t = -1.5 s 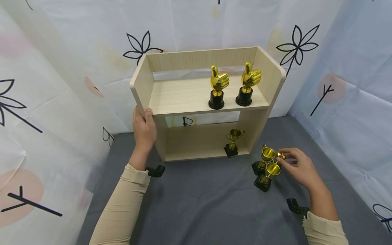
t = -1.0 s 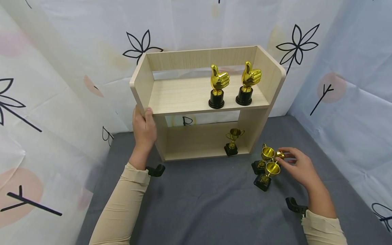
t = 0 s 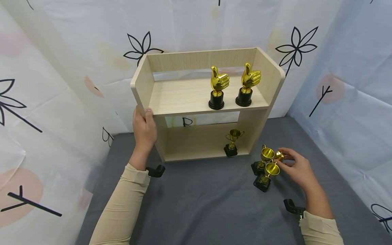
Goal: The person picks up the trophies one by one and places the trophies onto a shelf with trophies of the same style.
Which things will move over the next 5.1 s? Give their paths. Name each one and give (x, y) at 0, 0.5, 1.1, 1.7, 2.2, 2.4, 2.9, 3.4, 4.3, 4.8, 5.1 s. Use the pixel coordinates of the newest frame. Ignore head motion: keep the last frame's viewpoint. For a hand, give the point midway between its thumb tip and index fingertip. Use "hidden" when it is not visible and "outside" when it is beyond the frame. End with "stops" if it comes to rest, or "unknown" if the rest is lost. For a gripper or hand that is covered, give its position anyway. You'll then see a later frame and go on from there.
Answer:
gold thumbs-up trophy with black base: (277, 158) (277, 158) (277, 159) (279, 160) (282, 158) (283, 157) (286, 154) (288, 151) (293, 146) (295, 144) (296, 143)
right hand: (277, 156) (277, 157) (277, 158) (279, 157) (282, 155) (283, 154) (288, 150) (290, 147) (298, 141) (300, 140) (302, 139)

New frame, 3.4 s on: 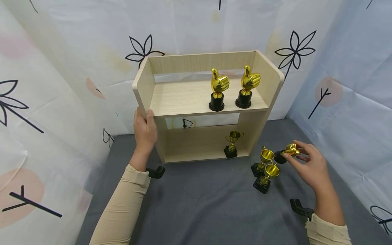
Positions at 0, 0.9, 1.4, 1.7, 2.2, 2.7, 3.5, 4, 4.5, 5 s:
gold thumbs-up trophy with black base: (287, 152) (292, 147) (294, 146) (295, 144) (294, 143) (290, 139) (287, 139) (285, 137) (281, 137) (277, 136)
right hand: (290, 148) (297, 143) (299, 142) (301, 140) (302, 137) (297, 135) (291, 132) (288, 131) (284, 129) (280, 130)

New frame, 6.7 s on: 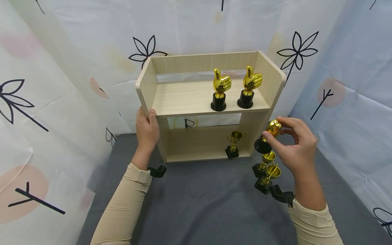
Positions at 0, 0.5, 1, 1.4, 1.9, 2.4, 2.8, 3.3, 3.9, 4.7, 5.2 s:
gold thumbs-up trophy with black base: (269, 135) (266, 135) (264, 137) (263, 138) (260, 138) (253, 140) (251, 140) (247, 139) (244, 140) (242, 139) (239, 138)
right hand: (271, 127) (268, 127) (266, 128) (264, 129) (261, 129) (255, 131) (252, 131) (249, 130) (244, 130) (240, 129) (236, 127)

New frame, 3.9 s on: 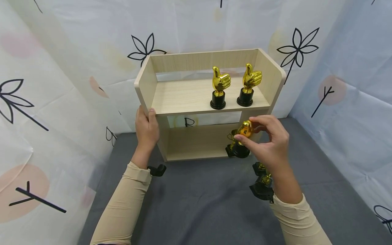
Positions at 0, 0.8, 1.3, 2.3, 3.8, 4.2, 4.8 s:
gold thumbs-up trophy with black base: (243, 138) (241, 138) (238, 136) (233, 133) (224, 125) (220, 121) (215, 117)
right hand: (244, 129) (239, 127) (235, 126) (229, 122) (220, 114) (216, 110) (210, 105)

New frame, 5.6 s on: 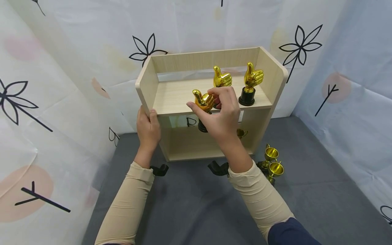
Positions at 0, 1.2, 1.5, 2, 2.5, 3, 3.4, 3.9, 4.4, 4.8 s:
gold thumbs-up trophy with black base: (204, 110) (194, 102) (193, 102) (191, 100) (187, 96) (185, 93) stops
right hand: (198, 99) (187, 92) (186, 90) (183, 90) (179, 86) (176, 82) stops

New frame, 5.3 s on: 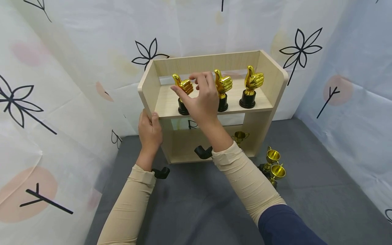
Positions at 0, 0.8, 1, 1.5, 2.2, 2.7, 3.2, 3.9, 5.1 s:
right hand: (179, 83) (189, 92) (193, 95) (201, 102) (210, 111) (219, 114) (224, 118) (228, 123) (233, 127)

